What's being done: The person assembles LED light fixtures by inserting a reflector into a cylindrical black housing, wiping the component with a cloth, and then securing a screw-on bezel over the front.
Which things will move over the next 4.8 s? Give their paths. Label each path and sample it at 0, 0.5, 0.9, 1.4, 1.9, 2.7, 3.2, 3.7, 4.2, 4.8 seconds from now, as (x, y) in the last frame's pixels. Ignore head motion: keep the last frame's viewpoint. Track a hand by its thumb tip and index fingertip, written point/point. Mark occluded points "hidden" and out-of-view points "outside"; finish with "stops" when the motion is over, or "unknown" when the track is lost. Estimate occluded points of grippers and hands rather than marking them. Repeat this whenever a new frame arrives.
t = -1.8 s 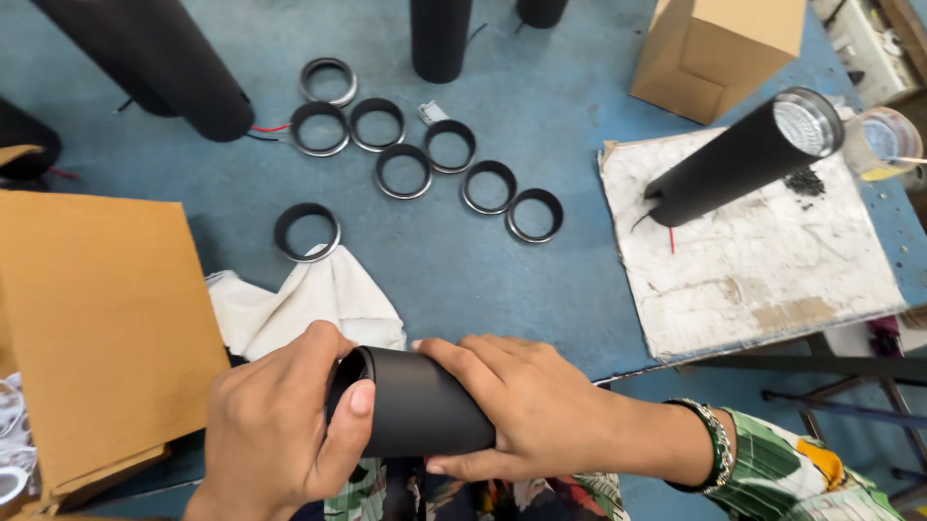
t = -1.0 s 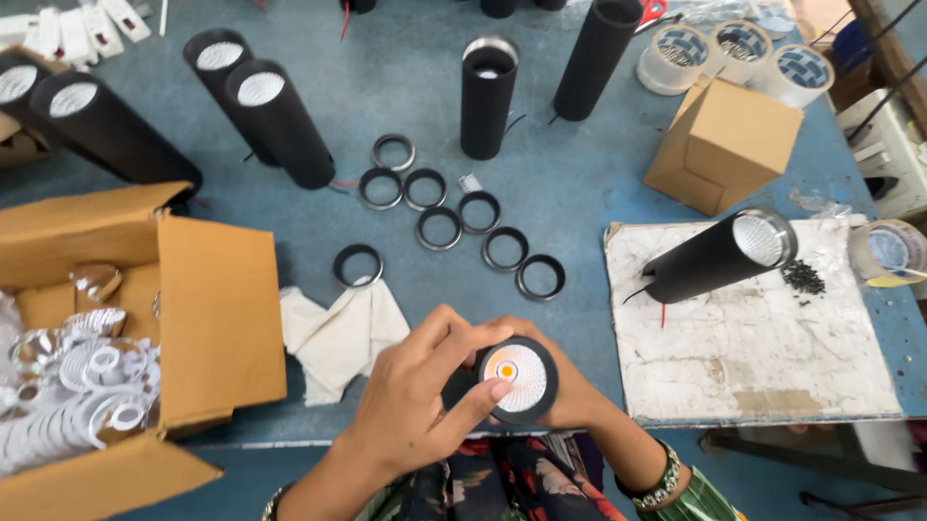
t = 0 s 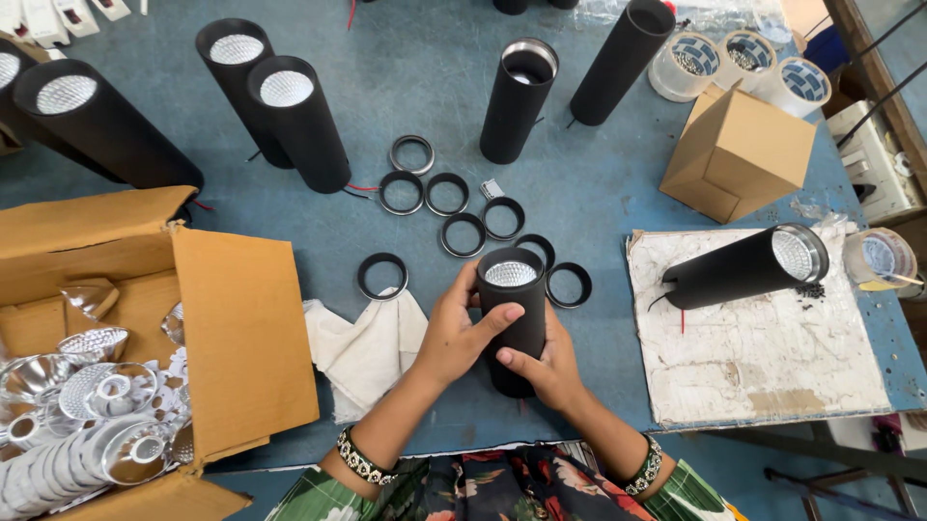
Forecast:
black cylindrical light housing with reflector: (513, 326) (560, 427) (559, 431) (549, 405) (542, 346) (529, 401) (514, 391) (509, 383) (521, 405) (505, 361)
black bezel ring: (511, 272) (507, 394) (491, 391) (486, 374) (488, 329) (479, 369) (461, 362) (455, 363) (461, 378) (448, 351)
left hand: (518, 311)/(509, 265) (519, 449)/(525, 350) (504, 410)/(507, 354) (490, 382)/(497, 336) (460, 317)/(454, 293) (482, 381)/(482, 330) (466, 364)/(466, 328) (462, 356)/(458, 323) (470, 367)/(462, 350) (453, 323)/(437, 312)
right hand: (502, 355)/(510, 290) (586, 451)/(517, 407) (580, 439)/(515, 434) (554, 443)/(515, 391) (541, 384)/(548, 308) (532, 449)/(504, 366) (513, 442)/(508, 351) (508, 431)/(507, 343) (519, 449)/(500, 367) (512, 404)/(516, 325)

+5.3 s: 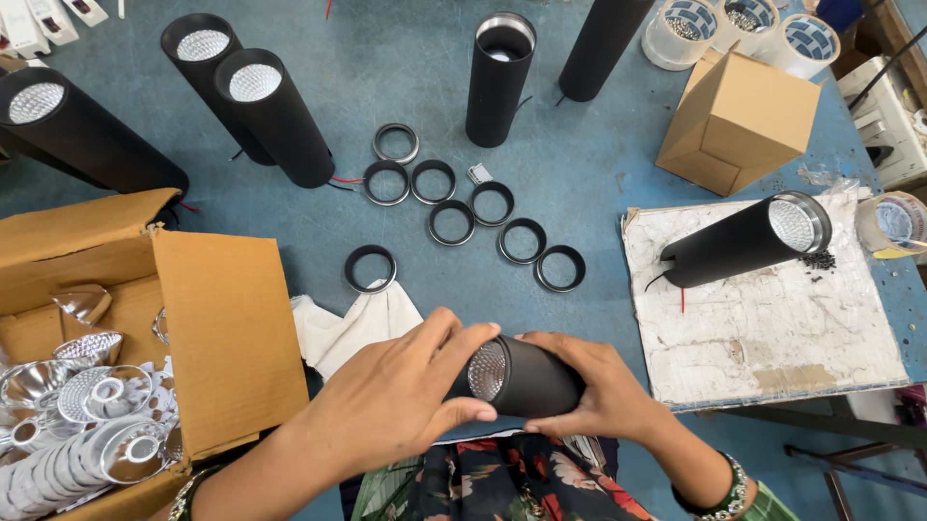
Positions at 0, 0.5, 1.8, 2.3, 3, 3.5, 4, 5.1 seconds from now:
black cylindrical light housing with reflector: (533, 379) (521, 364) (529, 377) (537, 384) (530, 364) (528, 356) (533, 364) (540, 366)
black bezel ring: (487, 370) (507, 355) (423, 320) stops
black bezel ring with silver thread: (432, 181) (432, 181) (432, 181) (432, 181) (432, 181) (432, 181) (432, 181) (474, 310)
left hand: (490, 417)/(488, 334) (482, 414)/(528, 330) (442, 344)/(436, 290) (548, 456)/(542, 345) (536, 435)/(529, 326) (539, 419)/(530, 320) (513, 378)/(500, 287) (445, 310)/(479, 281)
right hand: (530, 433)/(524, 339) (505, 411)/(532, 325) (507, 412)/(522, 331) (527, 421)/(548, 342) (527, 415)/(522, 395) (523, 412)/(528, 384) (526, 428)/(552, 377) (500, 405)/(576, 329)

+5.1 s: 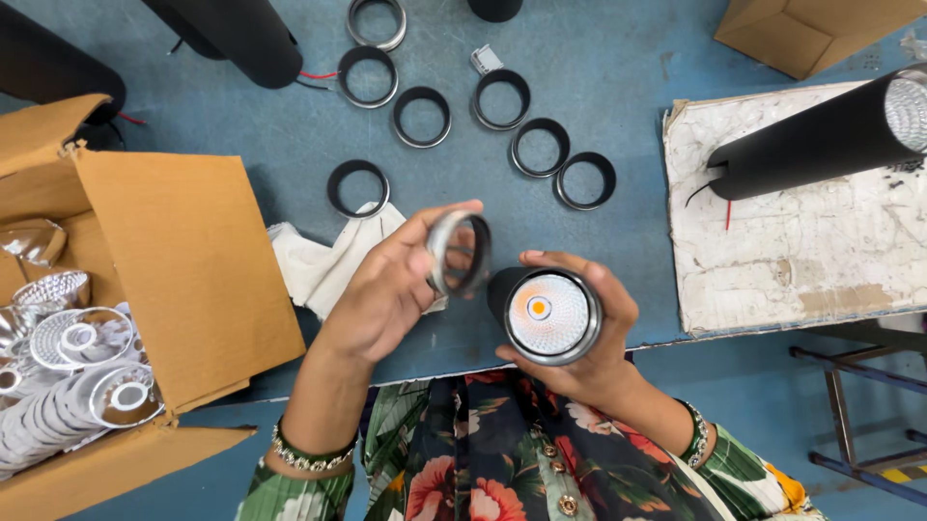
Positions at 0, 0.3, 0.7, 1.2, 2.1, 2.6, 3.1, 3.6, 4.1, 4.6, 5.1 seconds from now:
black cylindrical light housing with reflector: (543, 310) (543, 315) (529, 321) (526, 319) (525, 306) (539, 314) (544, 316) (550, 314) (551, 311) (545, 313) (538, 315)
black bezel ring with silver thread: (459, 253) (555, 321) (586, 320) (586, 318) (577, 316) (570, 320) (566, 321) (572, 328) (557, 321) (555, 325) (551, 330)
left hand: (424, 252)/(468, 208) (552, 391)/(573, 268) (560, 388)/(579, 282) (546, 383)/(580, 279) (546, 369)/(578, 327) (524, 362)/(548, 291) (548, 361)/(530, 293) (535, 372)/(558, 298) (534, 352)/(529, 299) (564, 380)/(597, 326) (533, 357)/(542, 313)
right hand: (497, 350)/(588, 270) (502, 358)/(562, 261) (507, 360)/(542, 264) (501, 348)/(547, 267) (509, 338)/(537, 262) (511, 339)/(544, 256) (513, 347)/(551, 269) (517, 346)/(553, 265) (515, 349)/(556, 272) (507, 330)/(519, 265) (504, 354)/(537, 274)

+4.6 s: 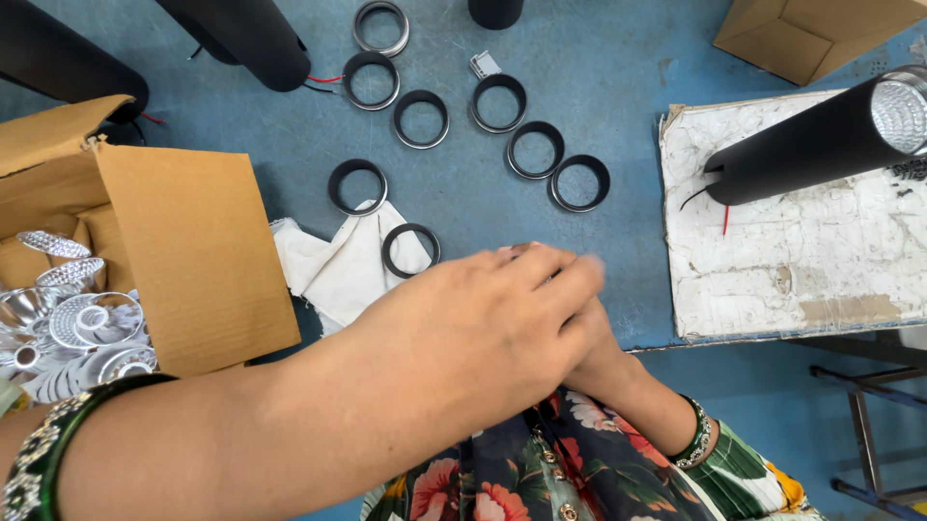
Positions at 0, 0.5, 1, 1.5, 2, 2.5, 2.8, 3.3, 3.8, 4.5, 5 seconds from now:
black cylindrical light housing with reflector: (537, 308) (529, 309) (531, 306) (533, 303) (528, 309) (521, 311) stops
black bezel ring with silver thread: (527, 303) (519, 304) (522, 303) (526, 301) (519, 306) (510, 308) stops
left hand: (535, 356)/(567, 304) (510, 337)/(520, 295) (519, 349)/(509, 286) (501, 377)/(545, 336) (528, 369)/(526, 281) (541, 361)/(495, 274) (543, 367)/(526, 276) (527, 366)/(526, 281) (508, 368)/(534, 280) (494, 363)/(532, 295) (509, 359)/(496, 282)
right hand: (499, 324)/(514, 261) (495, 347)/(527, 268) (489, 347)/(514, 273) (506, 329)/(524, 261) (500, 343)/(532, 261) stops

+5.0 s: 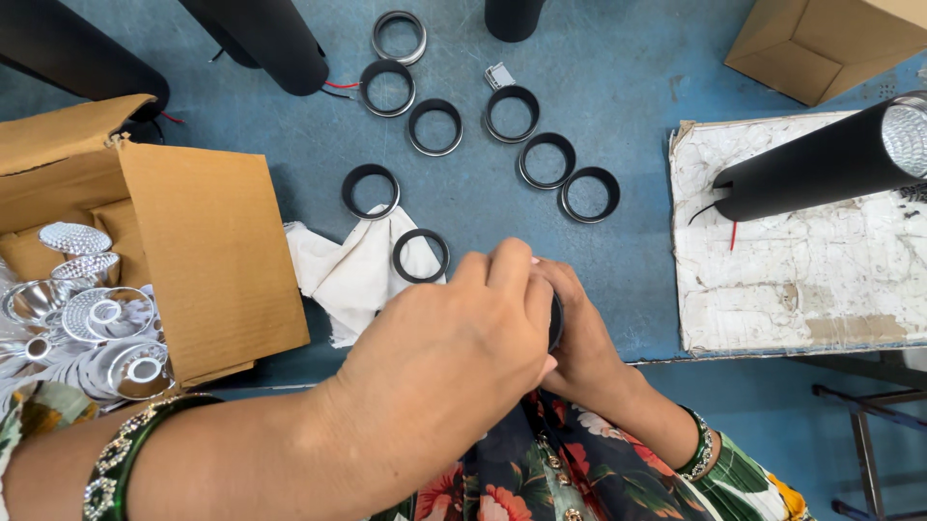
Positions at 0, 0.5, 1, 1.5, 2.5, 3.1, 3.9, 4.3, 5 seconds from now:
black cylindrical light housing with reflector: (526, 318) (527, 318) (528, 318) (528, 321) (508, 314) stops
black bezel ring with silver thread: (520, 314) (520, 315) (519, 317) (521, 321) (495, 318) stops
left hand: (520, 365)/(508, 288) (509, 374)/(546, 309) (507, 332)/(519, 281) (525, 387)/(556, 303) (538, 349)/(471, 289) (505, 383)/(467, 298) (457, 362)/(500, 280) (504, 374)/(486, 268) (496, 370)/(487, 283)
right hand: (502, 351)/(539, 265) (509, 343)/(528, 282) (509, 342)/(537, 266) (512, 352)/(530, 278) (495, 345)/(517, 263) stops

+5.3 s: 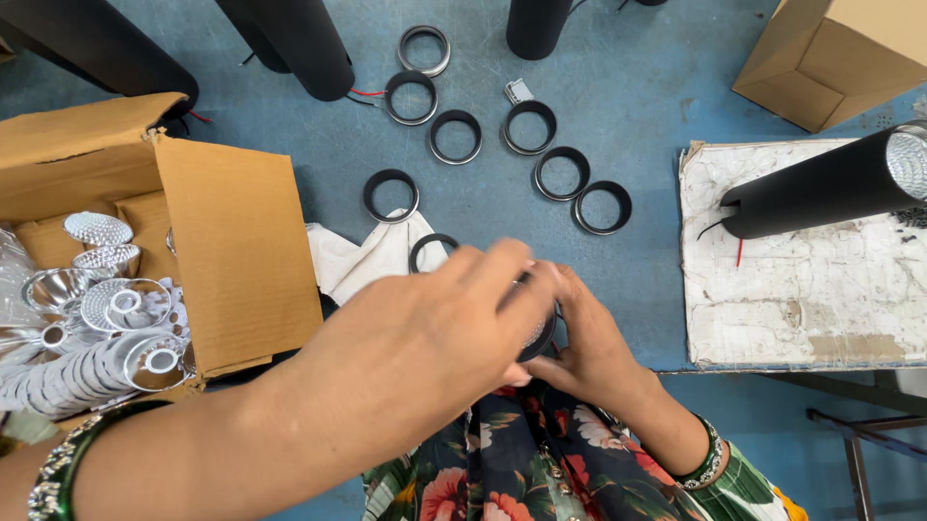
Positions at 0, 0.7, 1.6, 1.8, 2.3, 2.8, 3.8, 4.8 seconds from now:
left hand: (513, 377)/(532, 283) (495, 360)/(534, 291) (531, 350)/(540, 279) (551, 334)/(518, 265) (478, 358)/(528, 305) (516, 375)/(503, 288) (478, 375)/(531, 342) (506, 388)/(507, 298)
right hand: (520, 355)/(535, 263) (509, 365)/(534, 268) (518, 345)/(541, 263) (508, 332)/(541, 259) (498, 359)/(532, 268) (500, 356)/(527, 274) (497, 363)/(517, 281) (500, 360)/(530, 277)

